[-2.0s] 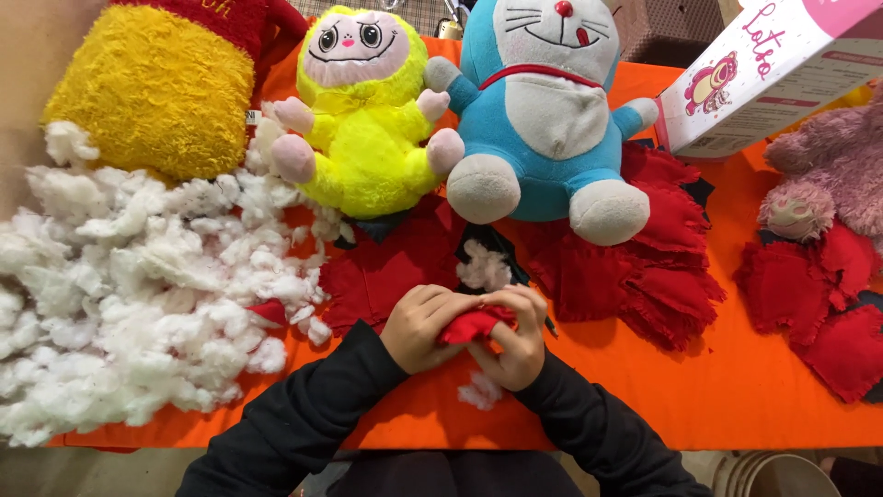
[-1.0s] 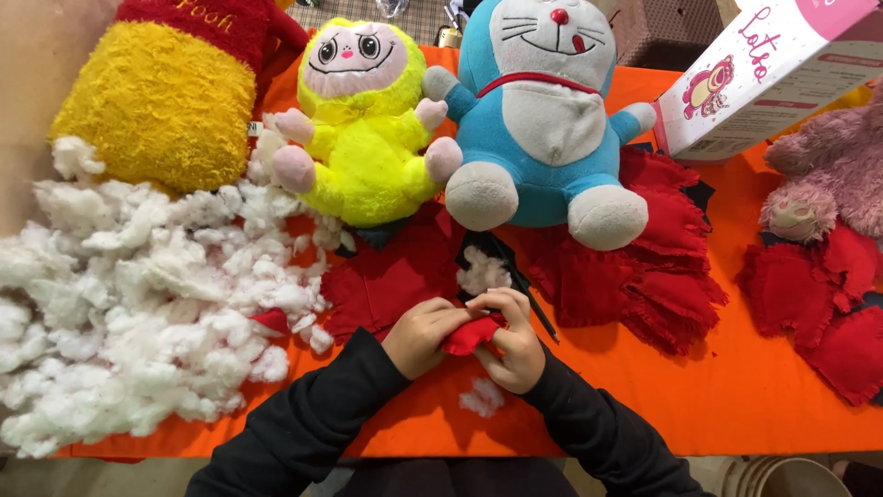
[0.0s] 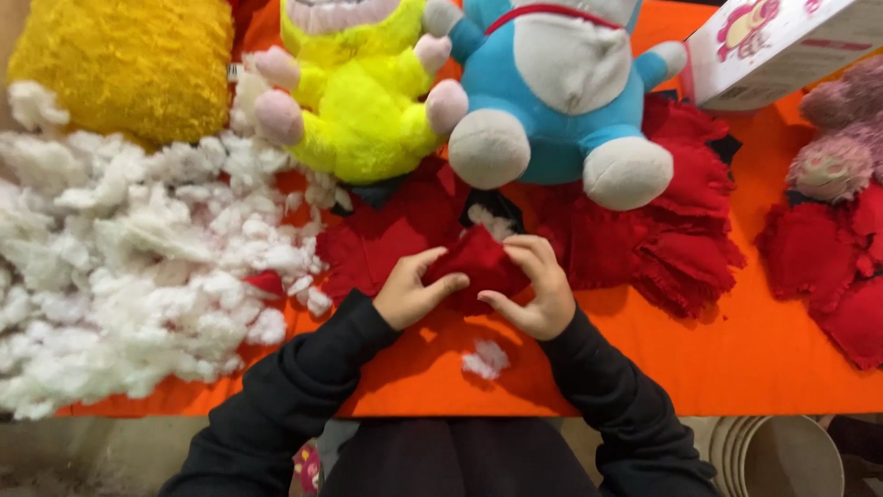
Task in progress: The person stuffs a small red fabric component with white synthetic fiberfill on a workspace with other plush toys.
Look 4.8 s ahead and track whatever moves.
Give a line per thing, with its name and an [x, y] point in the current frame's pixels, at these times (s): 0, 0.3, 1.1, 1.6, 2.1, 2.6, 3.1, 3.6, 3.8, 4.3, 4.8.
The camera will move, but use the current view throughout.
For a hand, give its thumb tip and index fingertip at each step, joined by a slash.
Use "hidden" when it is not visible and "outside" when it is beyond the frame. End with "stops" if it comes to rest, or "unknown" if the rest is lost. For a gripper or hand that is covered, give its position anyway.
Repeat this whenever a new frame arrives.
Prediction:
small red fabric pouch: [476, 269] [479, 277] [423, 247] [419, 229] stops
white fiberfill clump: [488, 221] [488, 221] [489, 244] [482, 294] [483, 321] stops
small white fiberfill tuft: hidden hidden hidden [552, 233] [509, 270] [499, 282] [484, 280] [479, 283] [479, 285] [482, 286] [471, 277]
left hand: [466, 280]/[461, 274] [464, 270]/[465, 278] [450, 254]/[431, 206] [473, 290]/[482, 279] [474, 278]/[479, 257] [487, 290]/[491, 277] [481, 281]/[486, 278] [479, 290]/[480, 287] [479, 290]/[480, 287] [478, 293]/[476, 293] [470, 279]/[472, 283]
right hand: [480, 292]/[503, 260] [479, 292]/[494, 287] [513, 252]/[506, 246] [558, 230]/[560, 223] [516, 253]/[502, 239] [486, 291]/[497, 242] [495, 278]/[491, 249] [480, 289]/[479, 280] [483, 288]/[484, 280] [491, 278]/[492, 272] [476, 284]/[472, 270]

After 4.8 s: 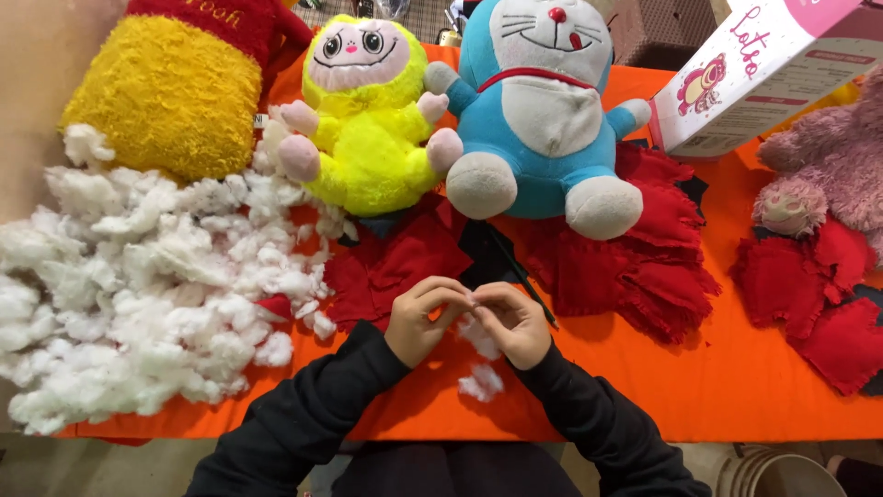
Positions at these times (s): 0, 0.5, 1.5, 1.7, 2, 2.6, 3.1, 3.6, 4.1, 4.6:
small red fabric pouch: [421, 254] [421, 254] [421, 254] [421, 254] [421, 254] [421, 254] [421, 254] [432, 259] [444, 283] [454, 289]
small white fiberfill tuft: [470, 301] [482, 305] [475, 300] [469, 309] [472, 320] [472, 312] [479, 305] [517, 275] [511, 289] [508, 293]
left hand: [470, 301]/[471, 304] [476, 307]/[480, 317] [470, 307]/[466, 304] [467, 306]/[467, 308] [472, 312]/[472, 314] [470, 307]/[471, 303] [469, 306]/[469, 304] [441, 291]/[411, 234] [456, 284]/[413, 274] [460, 290]/[435, 287]
right hand: [475, 309]/[471, 297] [487, 308]/[495, 303] [486, 301]/[484, 293] [472, 312]/[470, 303] [475, 319]/[476, 313] [477, 315]/[477, 308] [488, 307]/[488, 298] [521, 277]/[525, 266] [516, 290]/[525, 285] [506, 292]/[506, 268]

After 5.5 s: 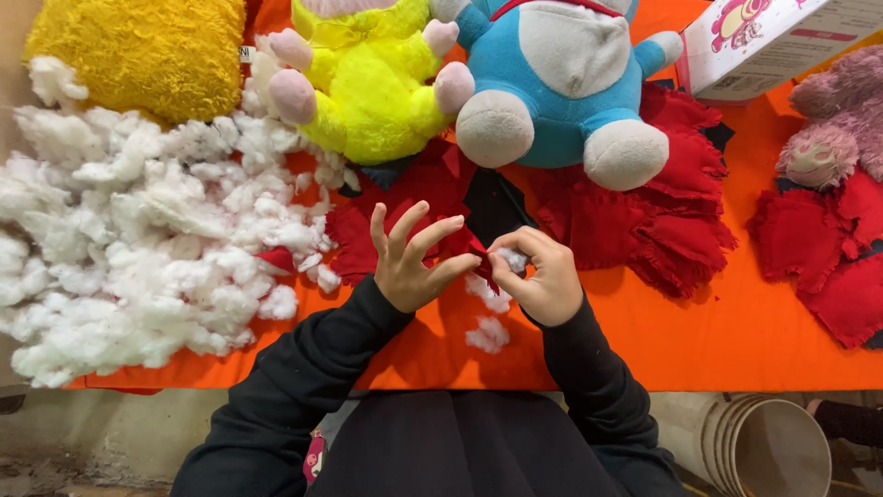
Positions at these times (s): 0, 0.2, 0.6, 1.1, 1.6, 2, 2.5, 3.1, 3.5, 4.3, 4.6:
small red fabric pouch: [455, 250] [455, 251] [461, 241] [464, 239] [466, 244] [461, 249] [459, 254] [463, 250] [456, 236] [441, 217] [448, 217]
small white fiberfill tuft: [512, 258] [519, 246] [489, 260] [478, 254] hidden hidden hidden hidden hidden hidden hidden
left hand: [473, 259]/[476, 249] [463, 255]/[476, 252] [463, 256]/[479, 255] [466, 255]/[478, 255] [476, 263]/[478, 261] [471, 261]/[466, 232] [467, 255]/[466, 236] [454, 240]/[452, 220] [453, 230]/[445, 210] [453, 234]/[457, 212] [466, 259]/[456, 242]
right hand: [492, 257]/[490, 251] [508, 247]/[525, 225] [490, 261]/[502, 260] [475, 269]/[479, 249] [482, 261]/[482, 257] [497, 255]/[494, 249] [488, 253]/[488, 261] [485, 256]/[492, 256] [473, 263]/[509, 223] [475, 264]/[502, 210] [471, 271]/[515, 209]

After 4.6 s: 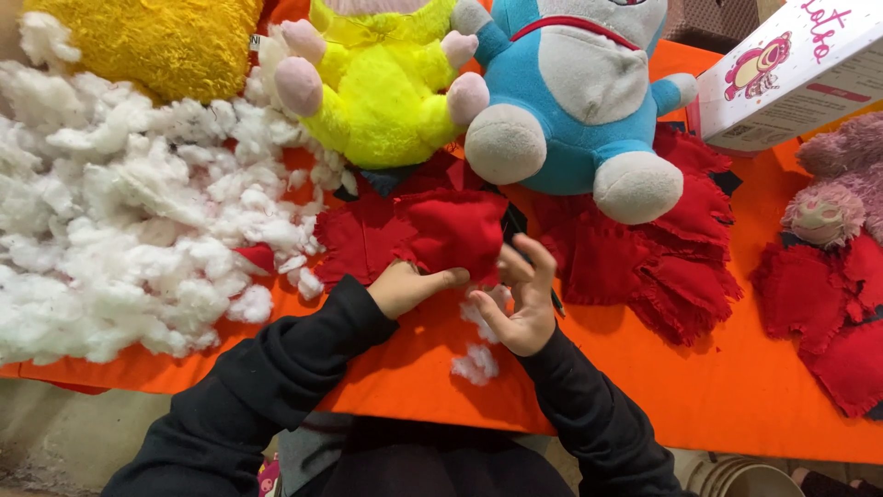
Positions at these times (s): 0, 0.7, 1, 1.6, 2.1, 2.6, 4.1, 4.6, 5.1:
small red fabric pouch: [450, 236] [448, 235] [450, 235] [455, 244] [454, 248] [449, 258] [469, 269] [478, 265] [479, 268]
left hand: [463, 283]/[454, 265] [471, 270]/[466, 274] [469, 276]/[465, 276] [474, 280]/[466, 273] [467, 275]/[459, 267] [463, 292]/[470, 271] [452, 264]/[452, 259] [471, 277]/[468, 257] [474, 264]/[469, 274]
right hand: [469, 296]/[522, 235] [495, 270]/[513, 247] [496, 267]/[498, 261] [501, 262]/[509, 252] [466, 285]/[482, 265] [451, 293]/[458, 284] [472, 273]/[475, 262] [473, 272]/[475, 263] [465, 272]/[472, 266]

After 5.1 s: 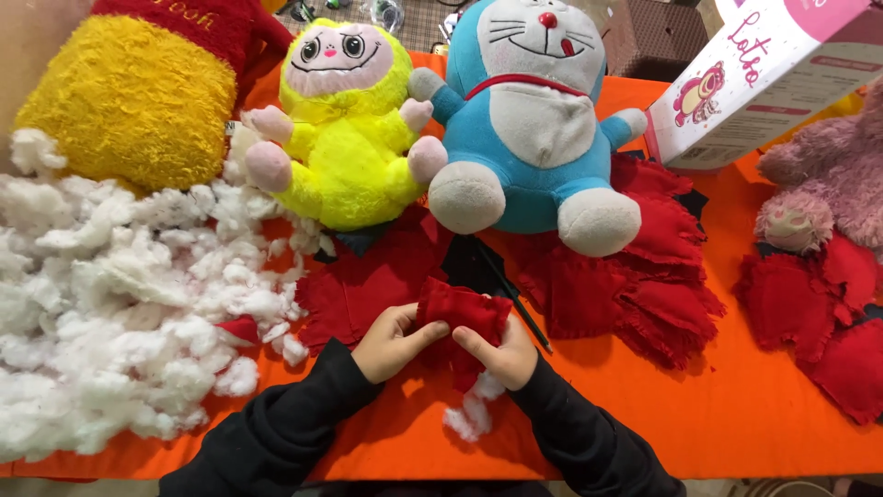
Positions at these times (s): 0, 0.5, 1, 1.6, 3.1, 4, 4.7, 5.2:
small red fabric pouch: [462, 326] [459, 323] [457, 325] [452, 323] [430, 310] [440, 305] [451, 310] [453, 313]
left hand: [456, 322]/[452, 333] [453, 333]/[451, 324] [450, 330]/[452, 321] [443, 334]/[451, 315] [434, 332]/[437, 310] [439, 332]/[449, 313] [435, 336]/[440, 333] [440, 339]/[450, 306]
right hand: [449, 331]/[457, 323] [455, 332]/[457, 321] [454, 326]/[456, 319] [470, 329]/[457, 323] [452, 346]/[448, 328] [462, 333]/[456, 303] [460, 348]/[453, 327] [463, 347]/[453, 319]

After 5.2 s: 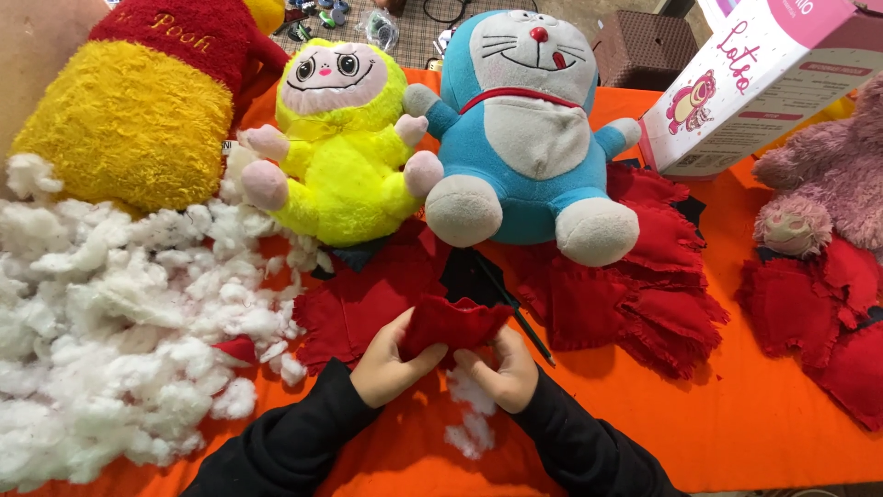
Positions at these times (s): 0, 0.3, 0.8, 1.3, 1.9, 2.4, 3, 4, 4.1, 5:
left hand: [441, 352]/[449, 319] [442, 355]/[445, 341] [440, 352]/[445, 331] [436, 355]/[446, 341] [440, 352]/[451, 332] stops

